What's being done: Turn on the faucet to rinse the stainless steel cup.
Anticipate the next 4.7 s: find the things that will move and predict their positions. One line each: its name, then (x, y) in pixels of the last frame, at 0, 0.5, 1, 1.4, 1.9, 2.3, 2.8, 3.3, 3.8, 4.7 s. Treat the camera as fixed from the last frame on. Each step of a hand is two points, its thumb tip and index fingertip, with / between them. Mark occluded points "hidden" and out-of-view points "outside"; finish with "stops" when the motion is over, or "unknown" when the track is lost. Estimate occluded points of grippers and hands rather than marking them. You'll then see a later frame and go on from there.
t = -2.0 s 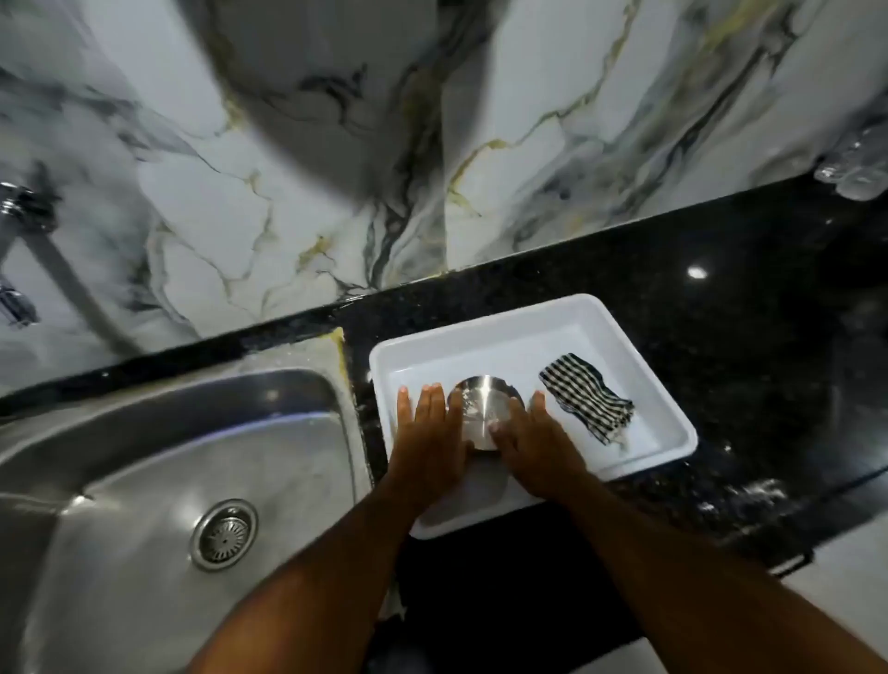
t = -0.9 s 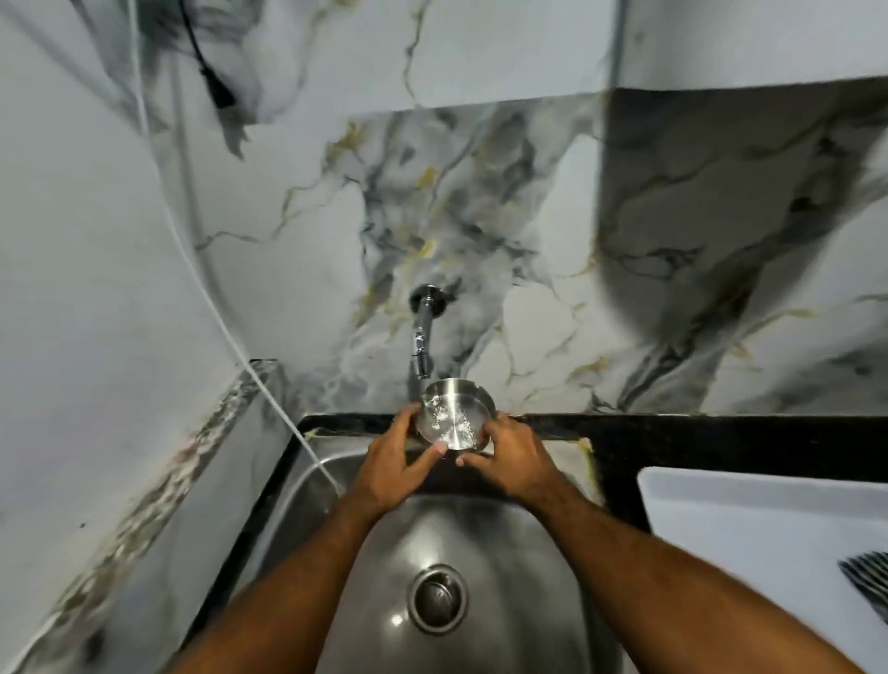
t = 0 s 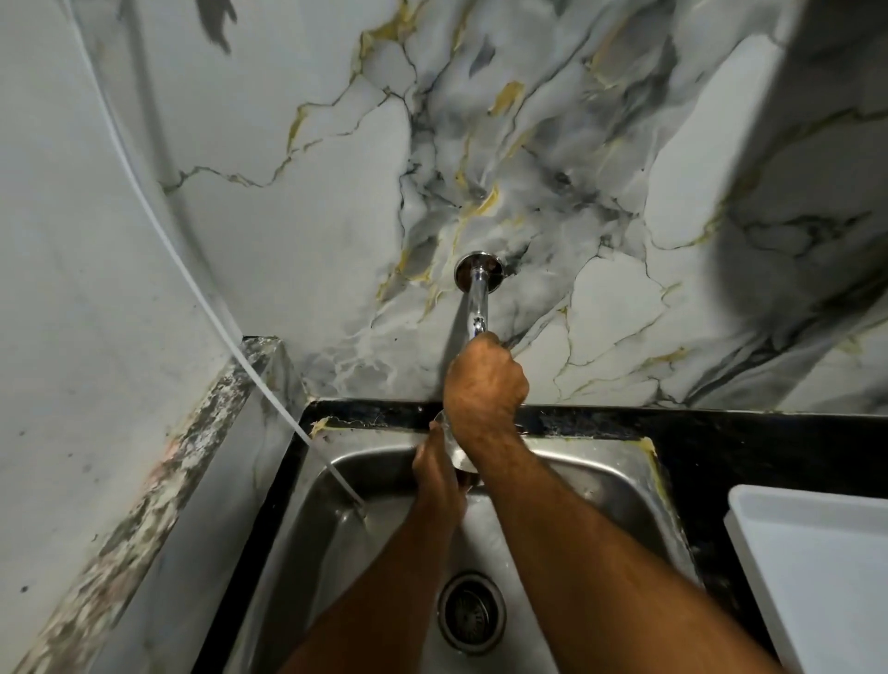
stainless steel cup: (474, 443) (475, 442) (474, 448) (494, 457) (501, 480) (485, 492) (427, 451) (451, 488) (445, 454) (530, 466)
right hand: (465, 356)/(483, 352) (455, 360)/(478, 355) (472, 349)/(489, 352) (458, 364)/(481, 354) (458, 365)/(485, 360) (459, 365)/(483, 360) (462, 363)/(473, 358) (479, 363)/(468, 354) (551, 427)/(549, 429) (580, 444)/(578, 416)

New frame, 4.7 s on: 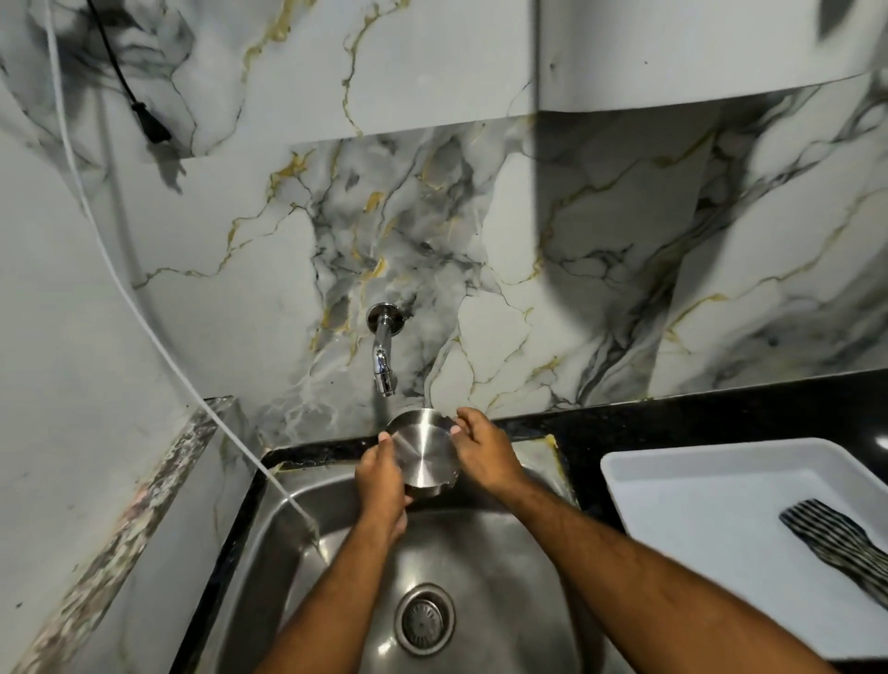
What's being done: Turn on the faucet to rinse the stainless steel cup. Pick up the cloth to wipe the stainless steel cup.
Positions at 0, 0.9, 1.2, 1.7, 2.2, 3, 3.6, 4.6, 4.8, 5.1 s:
stainless steel cup: (423, 450) (532, 502) (596, 480) (737, 498) (652, 466) (391, 452) (389, 417) (408, 459) (414, 449) (400, 439)
black and white checkered cloth: (841, 546) outside (884, 531) outside (744, 415) (408, 482) (410, 406) (455, 370) (416, 423) (469, 433)
left hand: (388, 434)/(404, 441) (492, 495)/(531, 467) (559, 460)/(586, 450) (716, 464)/(727, 469) (628, 429)/(662, 426) (366, 426)/(415, 427) (370, 394)/(417, 385) (379, 403)/(420, 392) (385, 405)/(431, 404) (365, 408)/(412, 404)
right hand: (454, 425)/(457, 409) (807, 547)/(786, 501) (832, 561)/(812, 514) (880, 539)/(855, 508) (688, 465)/(651, 410) (426, 491)/(384, 489) (426, 404)/(406, 379) (419, 431)/(397, 413) (441, 437)/(418, 414) (462, 441)/(421, 442)

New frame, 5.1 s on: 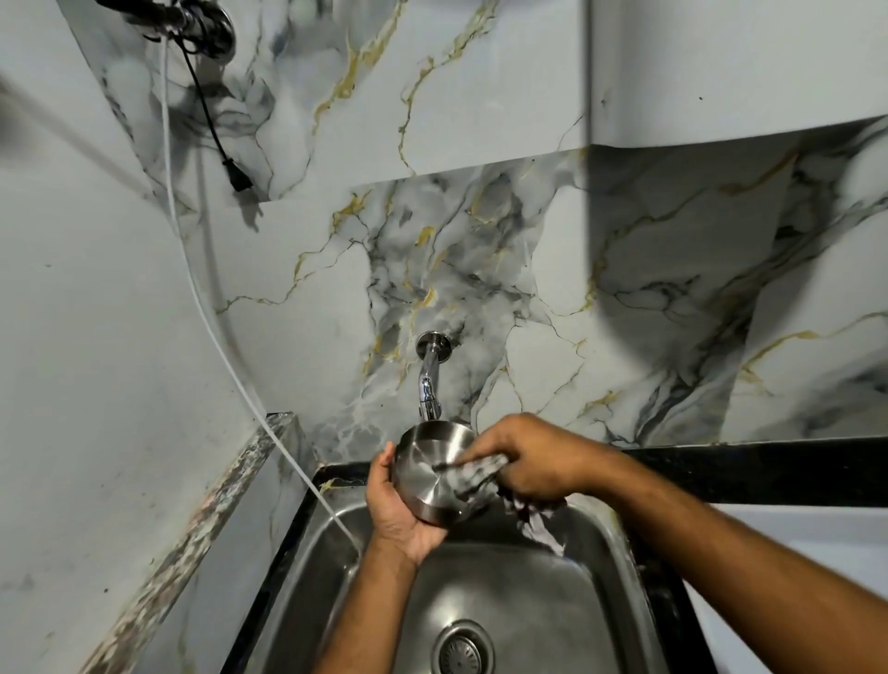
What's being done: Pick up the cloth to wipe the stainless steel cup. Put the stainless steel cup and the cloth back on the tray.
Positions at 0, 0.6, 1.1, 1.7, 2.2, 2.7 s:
stainless steel cup: (438, 472) (471, 511) (457, 483) (482, 470) (494, 465) (658, 524)
black and white checkered cloth: (493, 486) (523, 507) (515, 492) (534, 526) (552, 569) (769, 579)
left hand: (406, 439)/(453, 437) (465, 484)/(480, 497) (424, 478)/(439, 495) (446, 509)/(463, 507) (454, 473)/(461, 494) (619, 511)/(616, 528)
right hand: (499, 483)/(456, 480) (511, 496)/(494, 430) (553, 526)/(497, 467) (529, 518)/(524, 456) (558, 575)/(531, 510) (768, 575)/(752, 528)

